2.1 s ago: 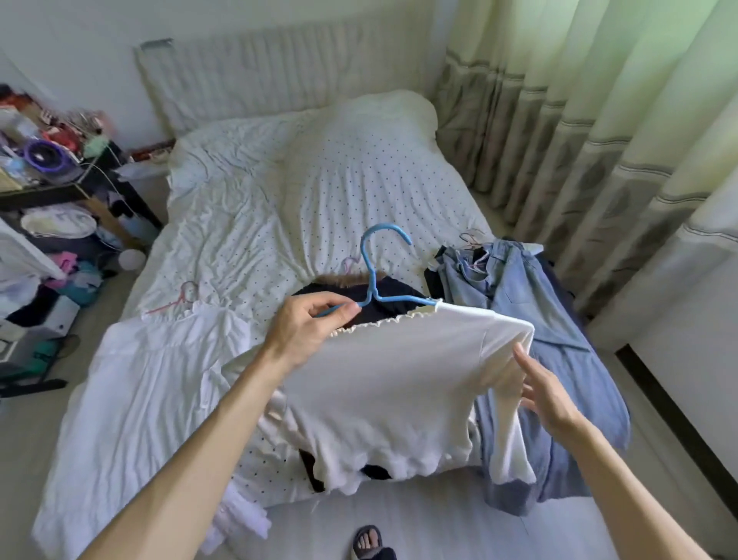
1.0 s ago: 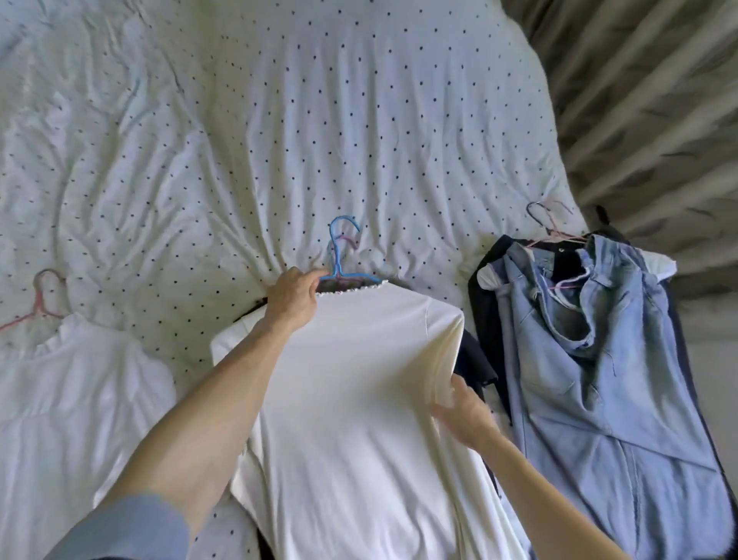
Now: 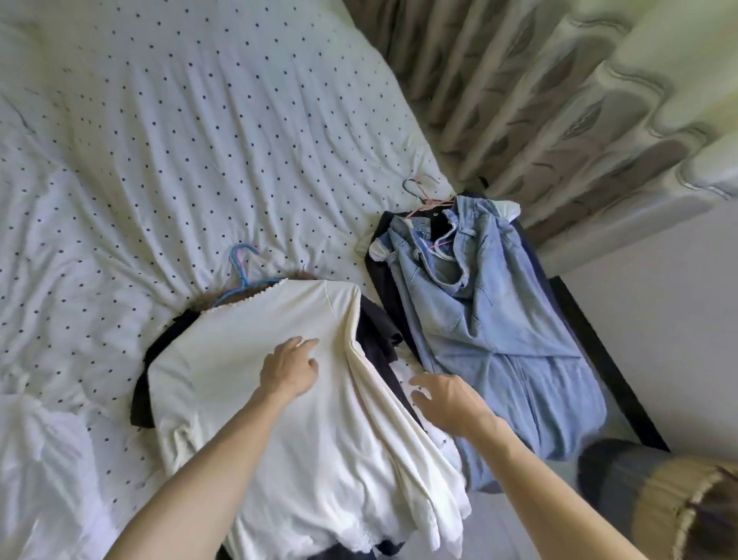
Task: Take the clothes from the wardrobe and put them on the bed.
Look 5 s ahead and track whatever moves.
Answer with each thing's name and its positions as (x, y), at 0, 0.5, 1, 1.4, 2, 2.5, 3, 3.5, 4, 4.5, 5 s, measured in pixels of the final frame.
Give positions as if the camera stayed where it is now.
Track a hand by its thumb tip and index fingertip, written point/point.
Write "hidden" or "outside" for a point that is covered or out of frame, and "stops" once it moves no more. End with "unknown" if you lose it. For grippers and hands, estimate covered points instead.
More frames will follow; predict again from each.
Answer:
left hand: (309, 357)/(314, 337) outside/(669, 549) outside unknown
right hand: (416, 390)/(410, 382) outside outside unknown

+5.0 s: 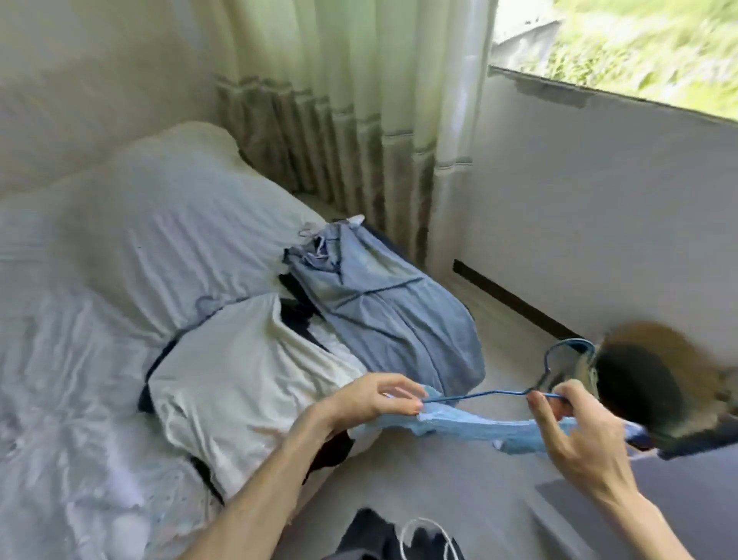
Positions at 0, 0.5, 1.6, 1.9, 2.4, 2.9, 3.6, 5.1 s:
light blue knit sweater on hanger: (484, 430) (355, 446) (231, 347) (233, 354) (238, 364) (234, 361) (282, 337) (282, 337)
left hand: (424, 409)/(428, 404) (294, 404)/(298, 407) (162, 272)/(168, 278) (180, 293)/(184, 297) (195, 320)/(198, 320) (209, 327)/(209, 326) (401, 322)/(409, 316) unknown
right hand: (536, 389)/(553, 414) (356, 357)/(388, 365) (275, 300)/(281, 302) (270, 316)/(275, 312) (280, 320)/(280, 313) (286, 333)/(288, 331) (453, 340)/(451, 329) unknown

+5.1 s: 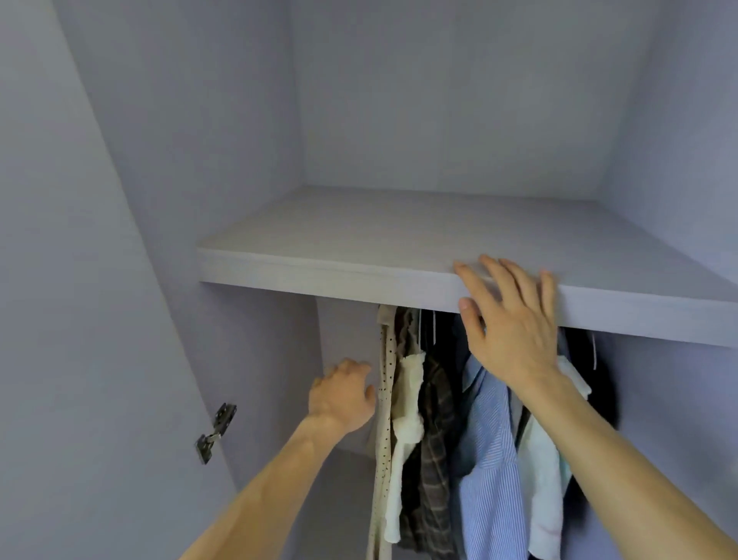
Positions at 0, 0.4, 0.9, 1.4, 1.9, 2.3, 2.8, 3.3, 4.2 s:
beige polka-dot top on hanger: (383, 427) (392, 439) (395, 435) (379, 434) outside outside hidden hidden hidden
left hand: (372, 382)/(370, 360) (401, 365)/(390, 336) (389, 335)/(382, 323) (355, 357)/(354, 344) outside outside unknown
right hand: (471, 297)/(468, 260) (464, 291)/(464, 257) (463, 288)/(465, 255) (457, 305)/(465, 265) (271, 473)/(271, 440) outside unknown

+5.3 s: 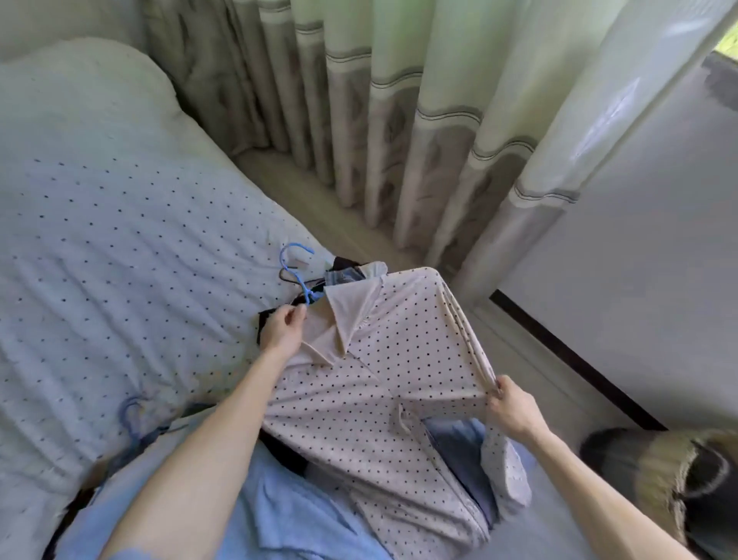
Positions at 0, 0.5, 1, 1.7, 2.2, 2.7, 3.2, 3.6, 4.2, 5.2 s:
beige polka-dot top on hanger: (375, 404) (356, 392) (358, 395) (383, 425) stops
left hand: (302, 304)/(305, 320) (284, 287)/(284, 298) (296, 304)/(292, 305) (527, 541)/(536, 504) outside unknown
right hand: (491, 394)/(489, 391) (438, 361)/(442, 357) (456, 417)/(463, 392) outside unknown

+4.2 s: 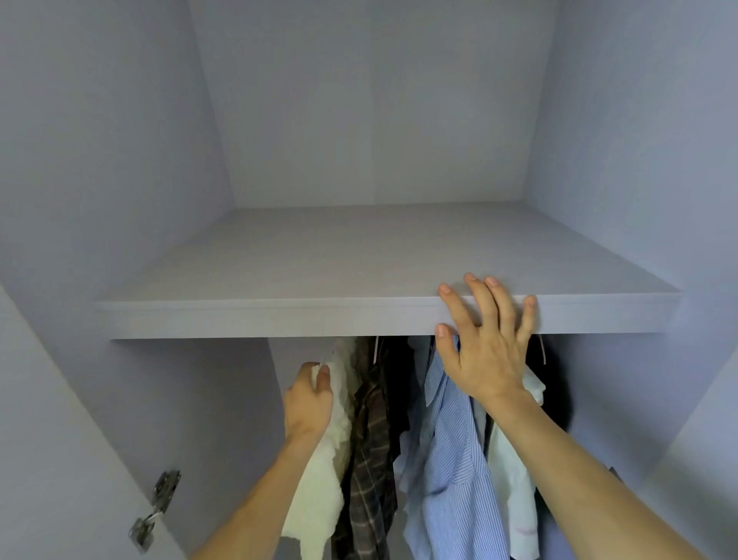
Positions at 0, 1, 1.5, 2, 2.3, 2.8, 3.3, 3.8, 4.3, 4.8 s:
cream ruffled blouse on hanger: (321, 473) outside outside hidden hidden hidden hidden hidden hidden hidden
left hand: (321, 366)/(321, 366) outside unknown
right hand: (447, 318)/(450, 279) outside unknown

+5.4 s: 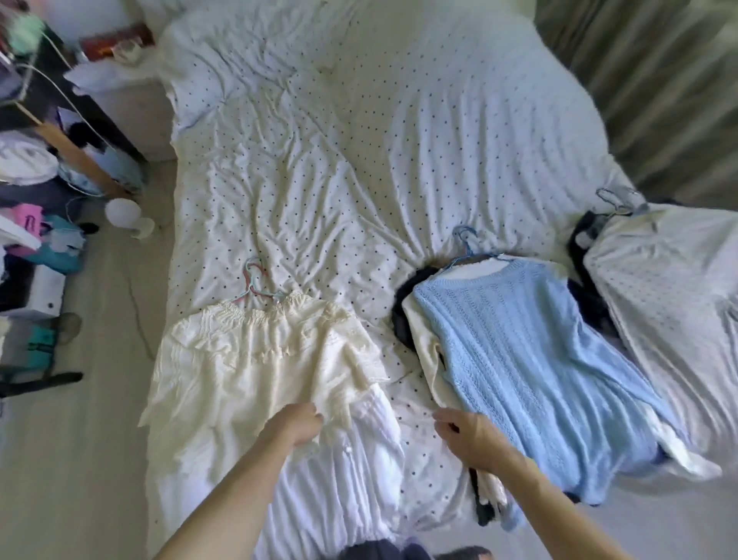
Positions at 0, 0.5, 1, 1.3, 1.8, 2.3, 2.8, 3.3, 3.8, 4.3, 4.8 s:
left hand: (319, 415)/(313, 412) outside unknown
right hand: (437, 424)/(430, 421) outside unknown

